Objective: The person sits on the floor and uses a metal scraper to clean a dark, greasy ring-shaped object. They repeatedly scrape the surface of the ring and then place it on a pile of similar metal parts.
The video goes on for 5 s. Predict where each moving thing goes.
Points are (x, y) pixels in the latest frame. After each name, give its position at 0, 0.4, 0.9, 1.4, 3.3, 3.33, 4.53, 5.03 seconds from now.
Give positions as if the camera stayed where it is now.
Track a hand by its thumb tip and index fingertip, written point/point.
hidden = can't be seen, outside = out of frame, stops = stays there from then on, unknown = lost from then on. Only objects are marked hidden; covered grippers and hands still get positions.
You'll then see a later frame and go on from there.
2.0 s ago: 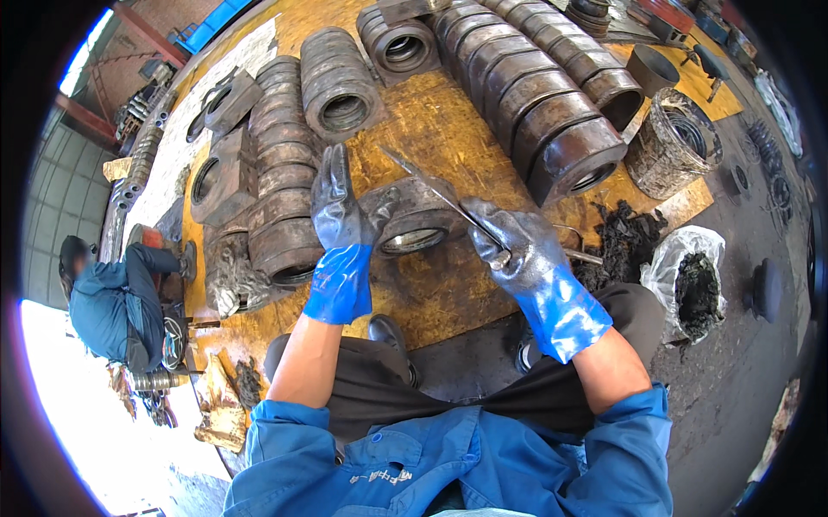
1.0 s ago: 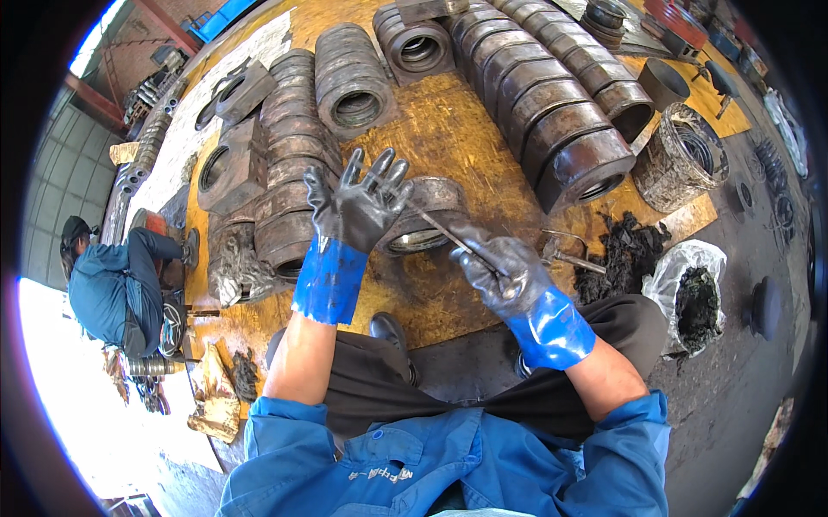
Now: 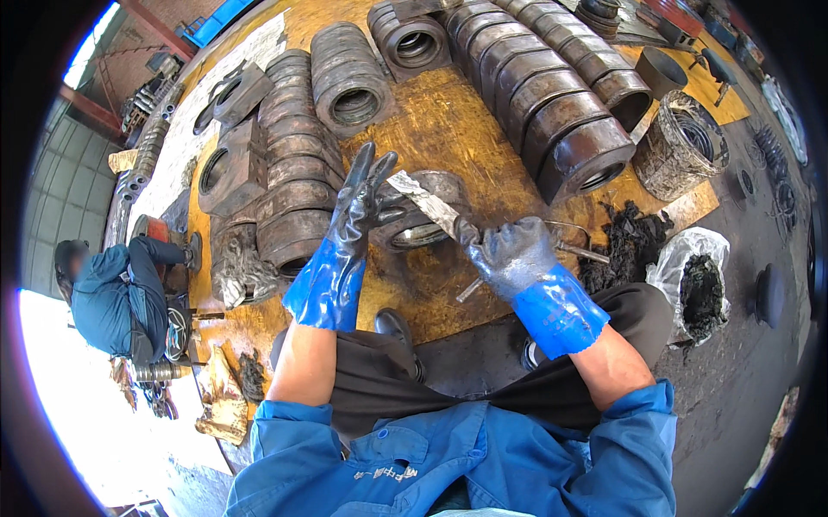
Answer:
flat metal scraper: (436, 211) (426, 228) (474, 203) (442, 203) (630, 312) (630, 308) (600, 361) (610, 281)
left hand: (369, 180)/(367, 151) (387, 188)/(379, 151) (375, 177)/(373, 153) (376, 177)/(372, 152) (358, 176)/(355, 160) (360, 176)/(356, 161) (399, 201)/(394, 187) (387, 202)/(389, 190)
right hand: (487, 248)/(467, 223) (470, 268)/(452, 241) (488, 232)/(485, 212) (480, 222)/(458, 222) (630, 328)/(623, 326) (627, 325)/(622, 323) (601, 359)/(598, 356) (607, 303)/(600, 301)

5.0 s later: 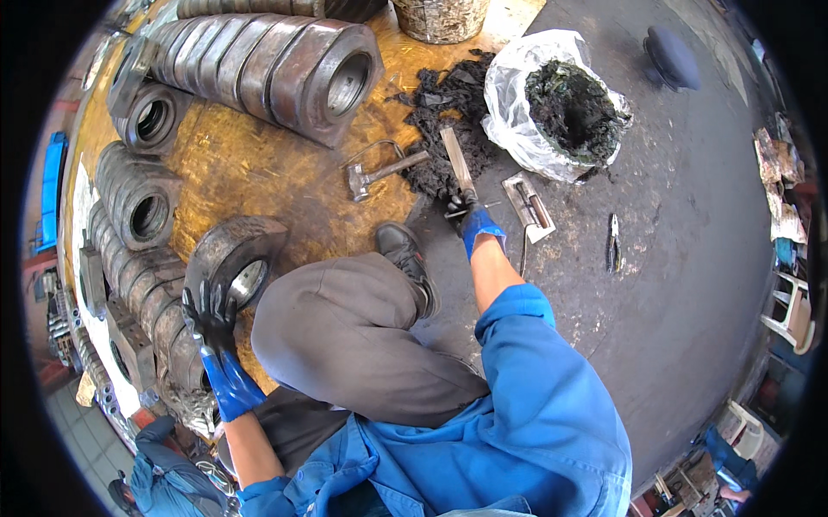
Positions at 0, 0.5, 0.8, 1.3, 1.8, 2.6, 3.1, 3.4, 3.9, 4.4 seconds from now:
flat metal scraper: (458, 164) (490, 229) (515, 236) hidden hidden hidden hidden hidden hidden hidden
dark greasy ring-shaped bearing housing: (237, 264) (237, 264) (237, 264) (237, 264) (233, 264) (243, 274) (251, 297) (223, 275) (224, 274) (223, 264)
left hand: (190, 304)/(189, 287) (194, 289)/(194, 272) (171, 306)/(169, 288) (165, 323)/(170, 319) (194, 307)/(209, 322) (222, 307)/(232, 294) (239, 325)/(242, 311) (204, 310)/(209, 293) (210, 313)/(214, 297) (185, 270)/(197, 255)
right hand: (471, 188)/(462, 193) (502, 247)/(498, 259) (531, 256)/(519, 266) (567, 175)/(556, 190) (187, 145)/(210, 130) (201, 258)/(213, 247) (219, 275)/(228, 268) (186, 243)/(202, 235) (182, 249)/(204, 240) (215, 238)/(230, 236)

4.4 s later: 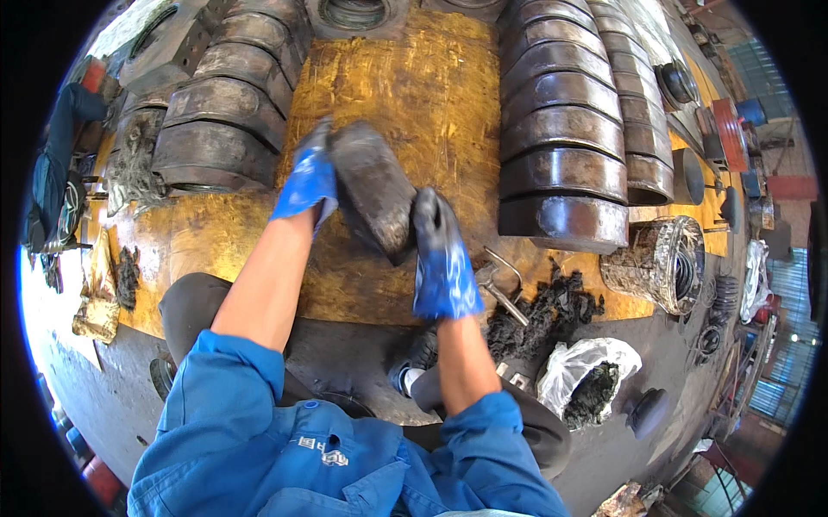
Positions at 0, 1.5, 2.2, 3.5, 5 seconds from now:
dark greasy ring-shaped bearing housing: (373, 190) (318, 197) stops
left hand: (332, 119)/(352, 125) (105, 144)/(127, 120) (128, 140)/(151, 121) (228, 174)/(326, 159) (146, 133)/(245, 111)
right hand: (429, 197)/(421, 199) (637, 229)/(657, 195) (557, 235)/(578, 203) (586, 280)/(490, 204) (411, 143)/(399, 110)

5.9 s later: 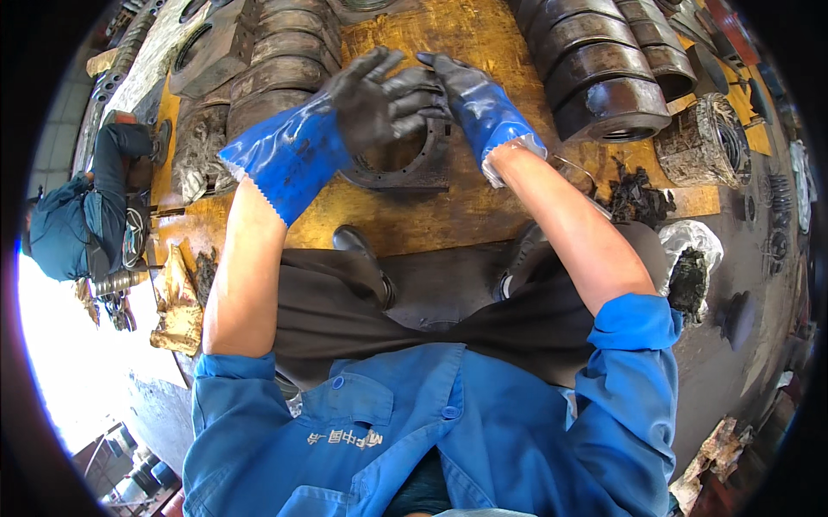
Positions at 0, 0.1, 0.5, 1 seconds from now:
left hand: (366, 51)/(399, 61) (349, 55)/(373, 62) (371, 121)/(370, 113) (388, 154)/(390, 145)
right hand: (440, 59)/(418, 75) (433, 68)/(415, 80) (399, 115)/(387, 120) (400, 135)/(387, 130)

